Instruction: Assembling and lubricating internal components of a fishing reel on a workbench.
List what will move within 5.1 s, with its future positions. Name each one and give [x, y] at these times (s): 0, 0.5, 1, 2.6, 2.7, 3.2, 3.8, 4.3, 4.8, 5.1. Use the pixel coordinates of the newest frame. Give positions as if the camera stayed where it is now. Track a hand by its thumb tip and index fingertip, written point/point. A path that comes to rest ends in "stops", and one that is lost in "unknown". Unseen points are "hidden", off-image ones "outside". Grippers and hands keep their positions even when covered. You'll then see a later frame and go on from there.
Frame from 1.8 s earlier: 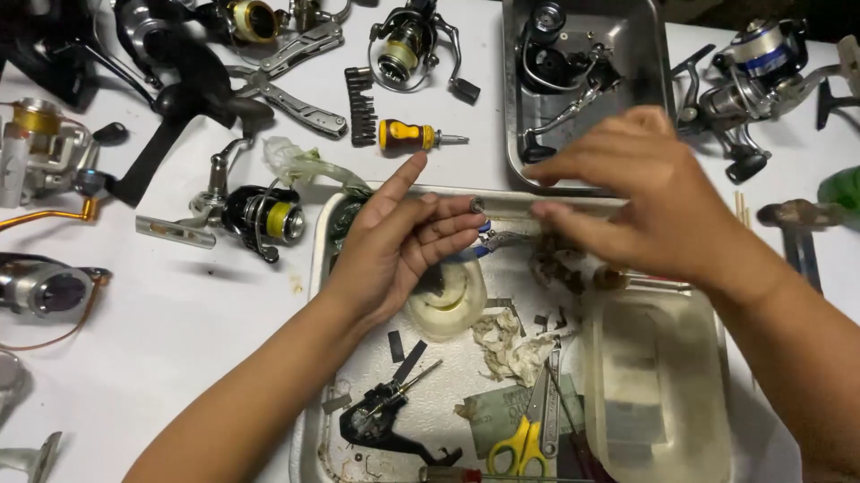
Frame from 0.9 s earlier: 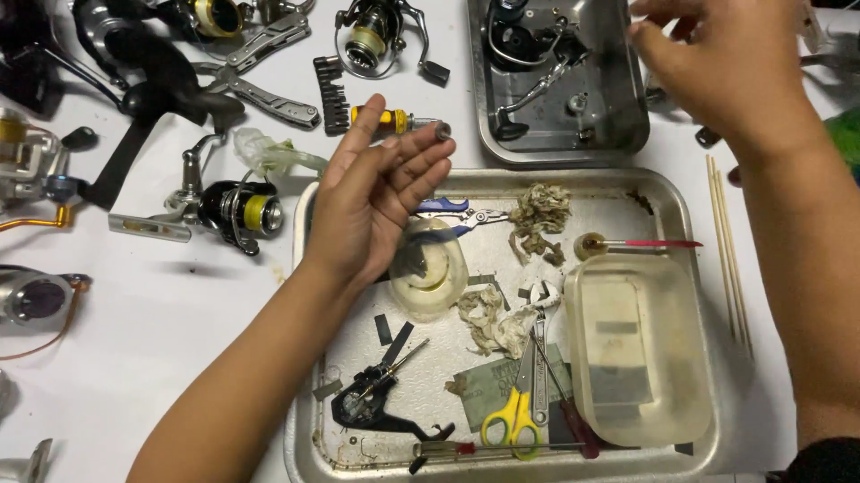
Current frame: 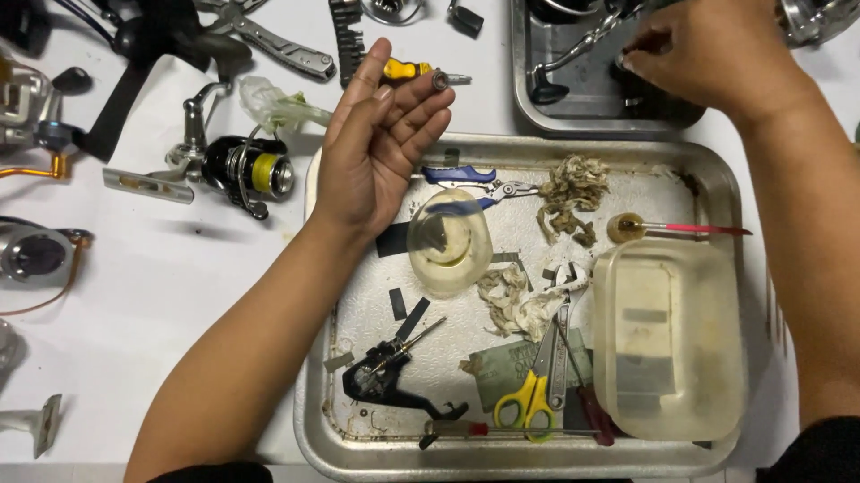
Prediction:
small metal ball bearing: [439, 81] [442, 82] [440, 80] [519, 137] [524, 139] [561, 152] [633, 216] [713, 285] [716, 270] [721, 257]
black reel body with shaft: [375, 376] [375, 376] [375, 376] [375, 376] [375, 376] [375, 376] [375, 376] [375, 376] [375, 376] [383, 360]
crumpled stained white tissue: [517, 303] [517, 303] [517, 303] [517, 303] [517, 303] [517, 303] [517, 303] [522, 291] [535, 350] [522, 326]
left hand: [386, 94]/[382, 48] [389, 95]/[386, 49] [388, 96]/[381, 50] [451, 148]/[442, 83] [453, 150]/[441, 83] [441, 239]/[418, 127] [363, 357]/[374, 279] [502, 331]/[511, 322] [502, 336]/[509, 337] [410, 378]/[398, 326]
right hand: [631, 60]/[637, 49] [601, 158]/[596, 140] [642, 127]/[635, 108] [511, 163]/[534, 131] [514, 153]/[535, 129] [560, 173]/[566, 131] [636, 239]/[638, 198] [700, 302]/[719, 264] [704, 284]/[709, 263] [706, 273]/[709, 244]

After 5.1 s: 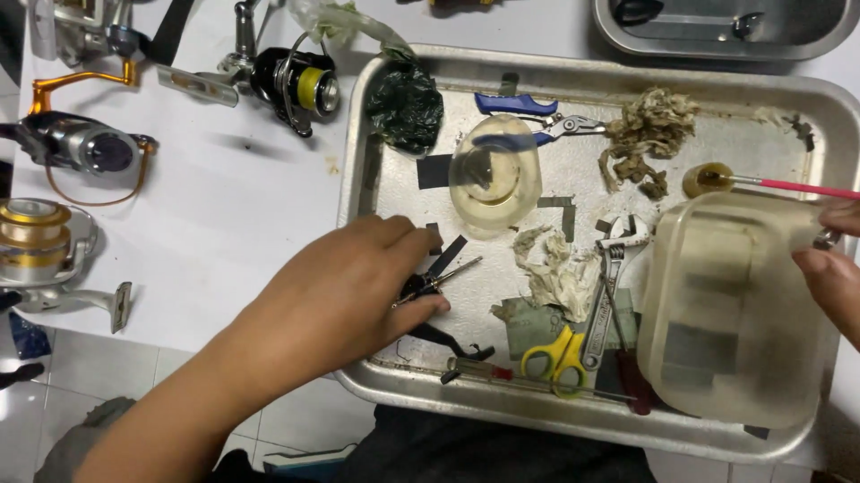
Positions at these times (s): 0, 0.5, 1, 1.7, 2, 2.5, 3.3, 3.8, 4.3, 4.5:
small metal ball bearing: [826, 237] [717, 224] [782, 180] [673, 167] [613, 157] [597, 168] [596, 190] [606, 187] [599, 212] [568, 220]
black reel body with shaft: [419, 291] [425, 298] [415, 217] [549, 171] [546, 189] [539, 206] [538, 222] [530, 232] stops
left hand: [444, 308]/[436, 255] [439, 318]/[424, 298] [441, 180]/[422, 168] [536, 168]/[542, 95] [533, 191]/[541, 92] [528, 198]/[532, 100] [531, 203]/[561, 118] [523, 201]/[566, 133] [529, 216]/[567, 135] [534, 218]/[567, 135]
right hand: [802, 254]/[814, 222] [703, 241]/[722, 220] [760, 196]/[785, 176] [676, 173]/[680, 159] [616, 162]/[624, 144] [602, 169]/[602, 154] [600, 189]/[603, 176] [611, 196]/[613, 179] [612, 218]/[606, 205] [573, 221]/[579, 208]

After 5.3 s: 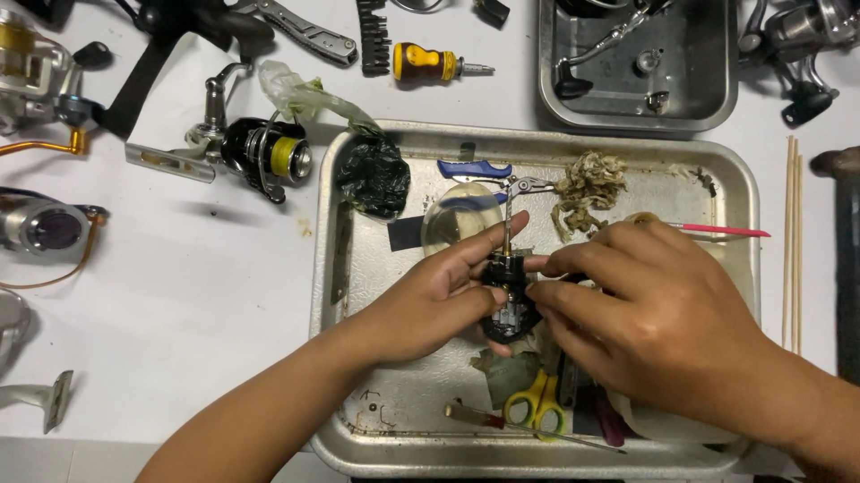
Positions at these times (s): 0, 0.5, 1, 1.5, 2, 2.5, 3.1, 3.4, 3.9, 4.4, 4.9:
black reel body with shaft: [508, 299] [504, 297] [505, 291] [506, 292] [509, 293] [510, 291] [514, 259] [496, 267] [501, 287] [510, 292] [502, 304]
left hand: [509, 294]/[528, 214] [512, 297]/[527, 211] [509, 289]/[520, 203] [508, 288]/[522, 206] [503, 285]/[522, 206] [504, 291]/[526, 206] [522, 310]/[502, 172] [522, 309]/[478, 161] [512, 322]/[474, 192] [503, 325]/[488, 183] [521, 337]/[504, 184]
right hand: [540, 302]/[541, 289] [531, 307]/[527, 293] [541, 304]/[527, 278] [539, 303]/[525, 281] [570, 295]/[553, 276] [567, 299]/[561, 266] [583, 284]/[560, 241] [586, 352]/[538, 319] [581, 403]/[528, 347] [575, 410]/[525, 361] [589, 364]/[551, 328]

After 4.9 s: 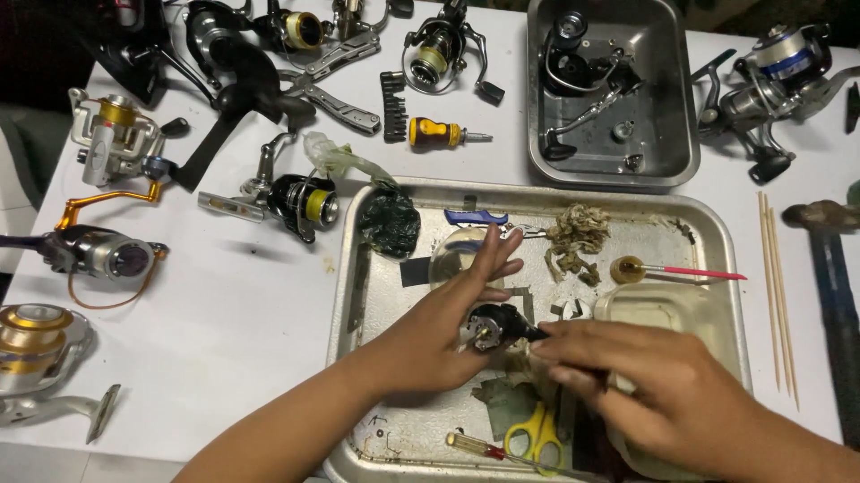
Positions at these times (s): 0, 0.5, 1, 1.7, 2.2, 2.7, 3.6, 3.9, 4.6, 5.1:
black reel body with shaft: [496, 326] [505, 310] [504, 310] [506, 314] [527, 319] [522, 319] [534, 327] [529, 335] [482, 313] [481, 302]
left hand: [514, 358]/[494, 224] [490, 290]/[517, 252] [489, 288]/[521, 261] [493, 291]/[530, 265] [517, 363]/[522, 262] [524, 364]/[472, 252] [524, 349]/[523, 318] [522, 388]/[526, 314] [493, 364]/[500, 269] [500, 337]/[489, 261]
right hand: [573, 381]/[539, 348] [574, 288]/[540, 261] [569, 286]/[539, 255] [570, 310]/[567, 275] [590, 271]/[563, 221] [590, 270]/[556, 231] [599, 279]/[565, 236] [595, 284]/[561, 242] [665, 295]/[663, 282] [591, 378]/[570, 369]

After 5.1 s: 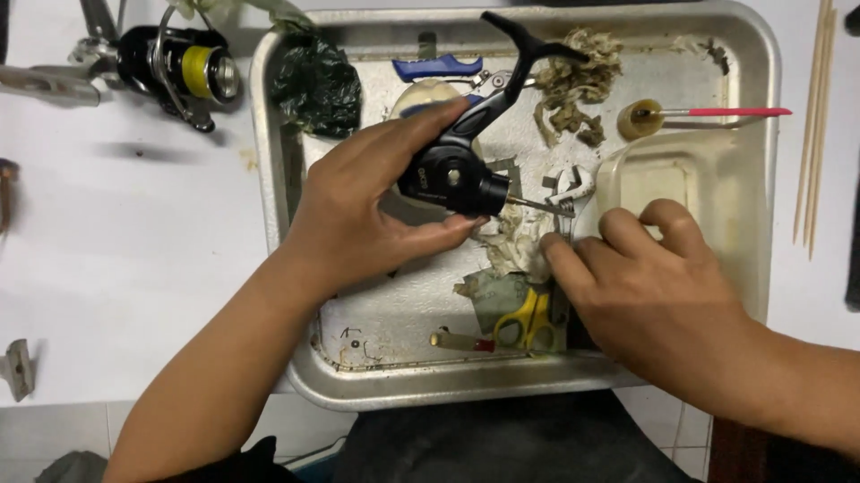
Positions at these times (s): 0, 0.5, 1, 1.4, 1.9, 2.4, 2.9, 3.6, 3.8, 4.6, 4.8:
small metal ball bearing: hidden hidden hidden hidden hidden hidden hidden [400, 237] [400, 237] [420, 236] [425, 236]
black reel body with shaft: [453, 176] [455, 171] [450, 168] [452, 168] [485, 219] [484, 220] [476, 213] [322, 83] [308, 85] [307, 87] [297, 84]
long screwdriver with dark red handle: [600, 315] [603, 322] [607, 332] [639, 300] [710, 229] [645, 239] [794, 237] [557, 226] [526, 232] [546, 228] [546, 228]
left hand: [482, 218]/[457, 111] [485, 220]/[454, 106] [475, 229]/[454, 95] [473, 233]/[461, 104] [486, 283]/[503, 160] [486, 281]/[501, 162] [484, 276]/[497, 154] [302, 112]/[333, 132] [279, 117]/[347, 106] [268, 116]/[357, 65] [268, 115]/[357, 120]
right hand: [595, 253]/[569, 246] [579, 286]/[573, 254] [594, 394]/[561, 383] [740, 324]/[670, 268] [603, 227]/[536, 221] [549, 233]/[510, 225] [709, 223]/[602, 233] [550, 272]/[576, 258] [532, 284]/[573, 276] [435, 243]/[450, 238] [473, 247]/[459, 232]

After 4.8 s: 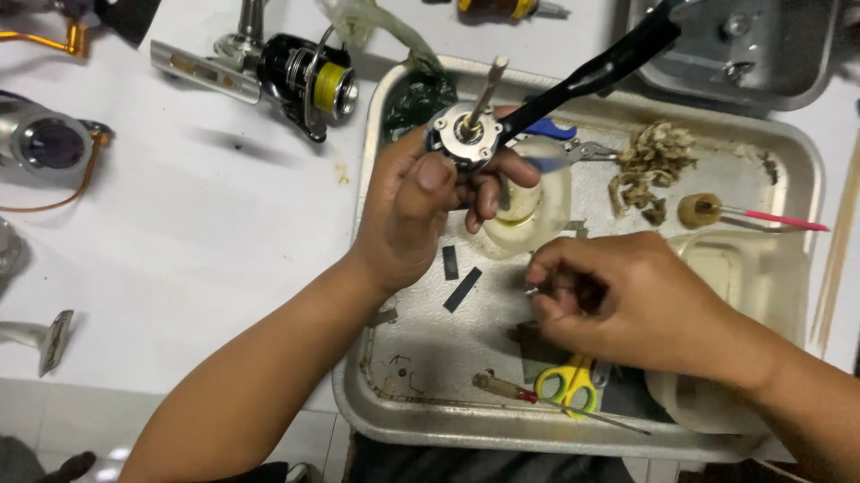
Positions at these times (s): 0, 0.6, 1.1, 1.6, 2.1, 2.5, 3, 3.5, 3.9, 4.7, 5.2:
small metal ball bearing: [532, 290] outside outside outside outside outside [848, 297] outside outside outside outside
black reel body with shaft: [469, 137] [461, 150] [474, 148] [489, 152] [500, 152] [502, 157] [503, 155] [501, 157] [502, 156] [506, 156] [502, 149]
left hand: [451, 161]/[499, 175] [436, 158]/[495, 159] [446, 157]/[509, 159] [463, 156]/[517, 168] [479, 157]/[525, 195] [488, 159]/[524, 194] [485, 158]/[528, 192] [482, 157]/[523, 187] [480, 156]/[523, 173] [484, 155]/[530, 164] [476, 149]/[525, 177]
right hand: [549, 303]/[539, 287] outside/[832, 238] outside/[834, 238] outside/[835, 250] [817, 226]/[794, 234] [814, 277]/[799, 262] [753, 310]/[785, 290] [765, 307]/[795, 295] [774, 316]/[813, 299] [855, 282]/[848, 275] [834, 290]/[834, 277]

